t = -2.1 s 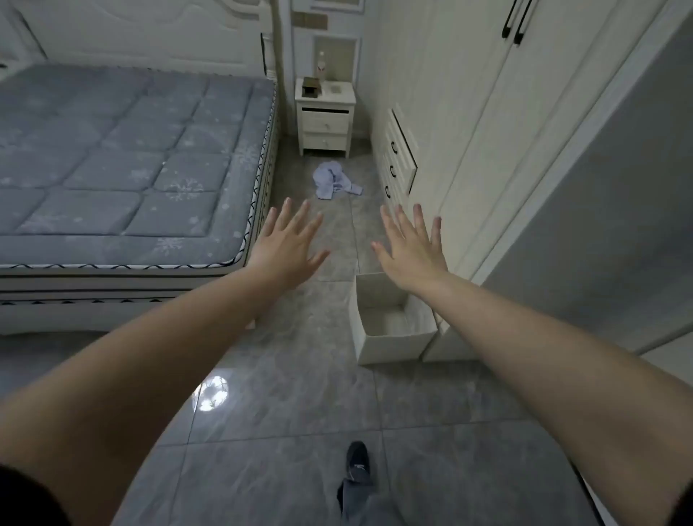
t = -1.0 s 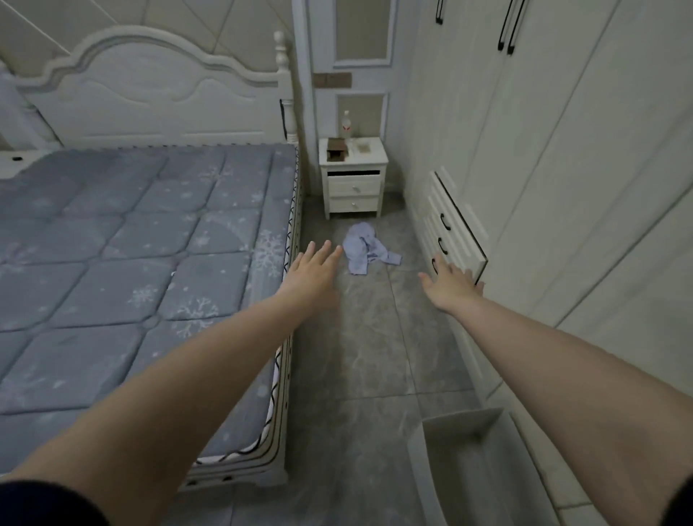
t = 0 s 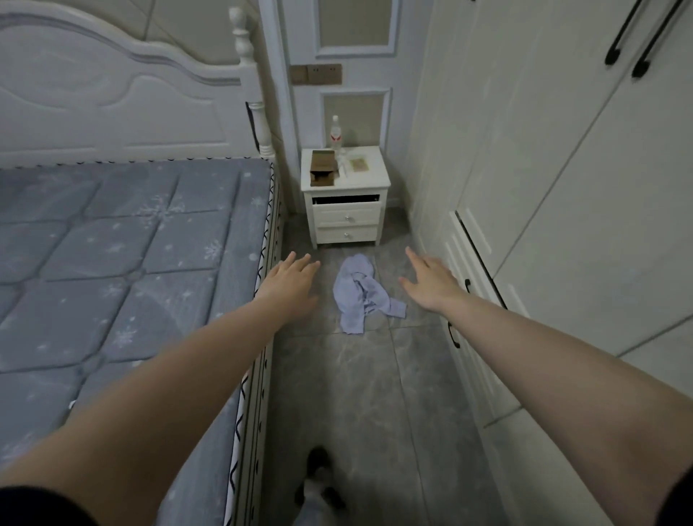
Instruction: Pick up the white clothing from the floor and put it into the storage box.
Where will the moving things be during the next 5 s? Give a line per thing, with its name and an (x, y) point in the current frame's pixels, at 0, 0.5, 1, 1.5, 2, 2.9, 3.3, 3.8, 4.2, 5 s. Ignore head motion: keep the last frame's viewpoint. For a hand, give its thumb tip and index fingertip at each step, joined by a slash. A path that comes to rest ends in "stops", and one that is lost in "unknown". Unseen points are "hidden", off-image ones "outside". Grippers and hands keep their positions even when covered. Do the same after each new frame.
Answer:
white shirt: (362, 293) (362, 293) (362, 293) (362, 293) (362, 293) (355, 246) (367, 183) (393, 156) (411, 144) (443, 177)
left hand: (317, 294)/(317, 257) (324, 191)/(326, 177) (334, 182)/(332, 179) (338, 238)/(335, 237) (342, 272)/(340, 274) (347, 227)/(347, 234) (368, 155)/(371, 161) (408, 101)/(406, 113) (423, 105)/(423, 115) (481, 142)/(474, 141)
right hand: (398, 278)/(409, 248) (375, 210)/(378, 184) (374, 179)/(376, 172) (362, 237)/(362, 234) (354, 276)/(356, 268) (363, 232)/(365, 237) (383, 165)/(382, 178) (414, 126)/(411, 126) (436, 77)/(434, 86) (472, 110)/(503, 104)

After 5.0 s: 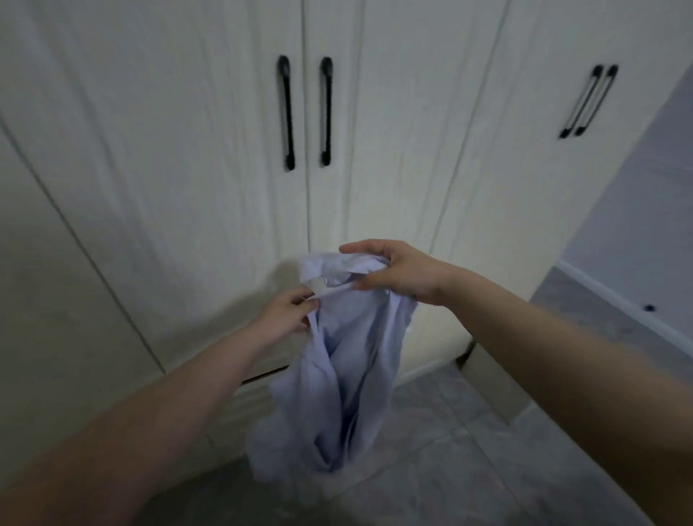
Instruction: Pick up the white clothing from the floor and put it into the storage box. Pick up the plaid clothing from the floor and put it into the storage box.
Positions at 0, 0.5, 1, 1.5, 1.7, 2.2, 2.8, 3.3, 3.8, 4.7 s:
white shirt: (341, 363) (523, 356) (611, 331) (635, 318) (629, 302) (618, 286) (589, 310) (545, 349) (527, 363) (527, 363)
left hand: (316, 303)/(319, 309) (539, 260)/(547, 263) (651, 291)/(640, 263) (644, 262)/(647, 266) (660, 244)/(664, 247) (665, 232)/(667, 236) (623, 262)/(617, 266) (566, 309)/(566, 309) (561, 311)/(564, 312) outside
right hand: (355, 286)/(343, 254) (565, 294)/(565, 263) (682, 282)/(678, 279) outside (691, 246)/outside (657, 246)/(666, 249) (627, 276)/(627, 279) (579, 317)/(577, 324) (585, 329)/(584, 332) outside

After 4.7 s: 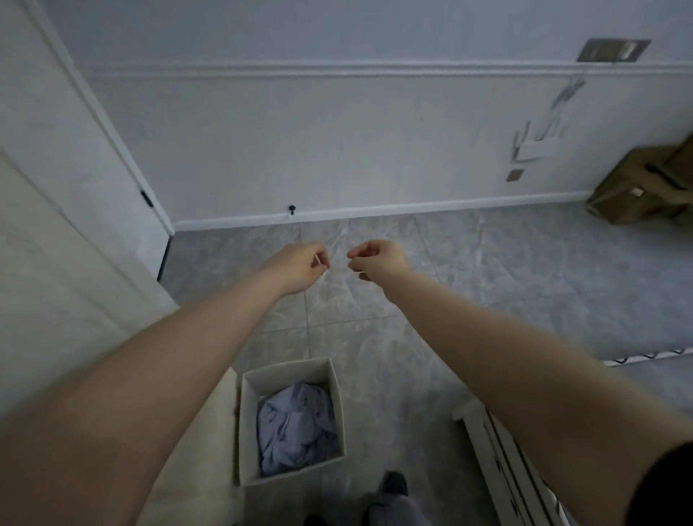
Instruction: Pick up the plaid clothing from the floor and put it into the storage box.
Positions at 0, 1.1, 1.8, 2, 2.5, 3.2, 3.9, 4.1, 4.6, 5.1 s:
left hand: (323, 267)/(327, 268) (557, 194)/(553, 197) (605, 144)/(597, 145) (631, 144)/(626, 145) outside outside outside outside outside outside
right hand: (351, 267)/(349, 261) (581, 216)/(586, 210) (632, 157)/(640, 153) (656, 169)/(663, 167) outside outside outside outside outside outside

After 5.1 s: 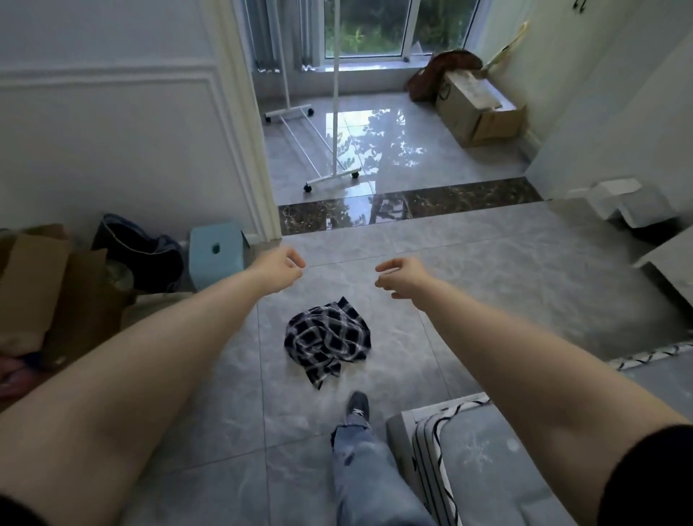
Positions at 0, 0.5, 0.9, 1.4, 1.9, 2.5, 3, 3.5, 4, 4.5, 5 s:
black and white plaid shirt: (327, 337) (327, 337) (327, 337) (327, 337) (325, 334) (320, 303) (337, 205) (385, 172) (439, 211) outside hidden
left hand: (299, 268)/(304, 266) (287, 249)/(290, 247) (286, 295)/(289, 292) (298, 333)/(300, 331) (307, 338)/(308, 339) (303, 290)/(307, 286) (342, 183)/(345, 188) (362, 158)/(370, 141) (442, 159)/(451, 164) outside unknown
right hand: (376, 283)/(376, 274) (354, 254)/(348, 253) (340, 284)/(330, 285) (332, 326)/(327, 326) (332, 333)/(333, 335) (337, 296)/(330, 293) (335, 198)/(340, 186) (400, 112)/(405, 118) (501, 187)/(525, 189) outside unknown

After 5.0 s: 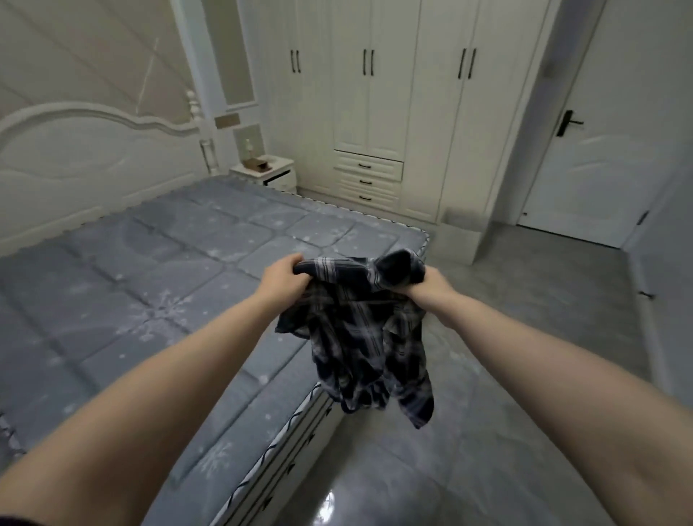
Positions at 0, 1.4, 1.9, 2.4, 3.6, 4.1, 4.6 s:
black and white plaid shirt: (360, 328) (498, 204) (505, 183) (512, 164) (486, 156) (474, 178) (469, 195)
left hand: (304, 276)/(306, 277) (486, 182)/(491, 178) (507, 160)/(502, 166) (505, 152)/(503, 154) (477, 153)/(477, 150) (466, 179)/(465, 175) (462, 197)/(462, 194)
right hand: (380, 284)/(390, 275) (527, 185)/(524, 185) (517, 167)/(520, 168) (523, 151)/(528, 150) (496, 152)/(497, 154) (480, 176)/(482, 177) (478, 192)/(477, 191)

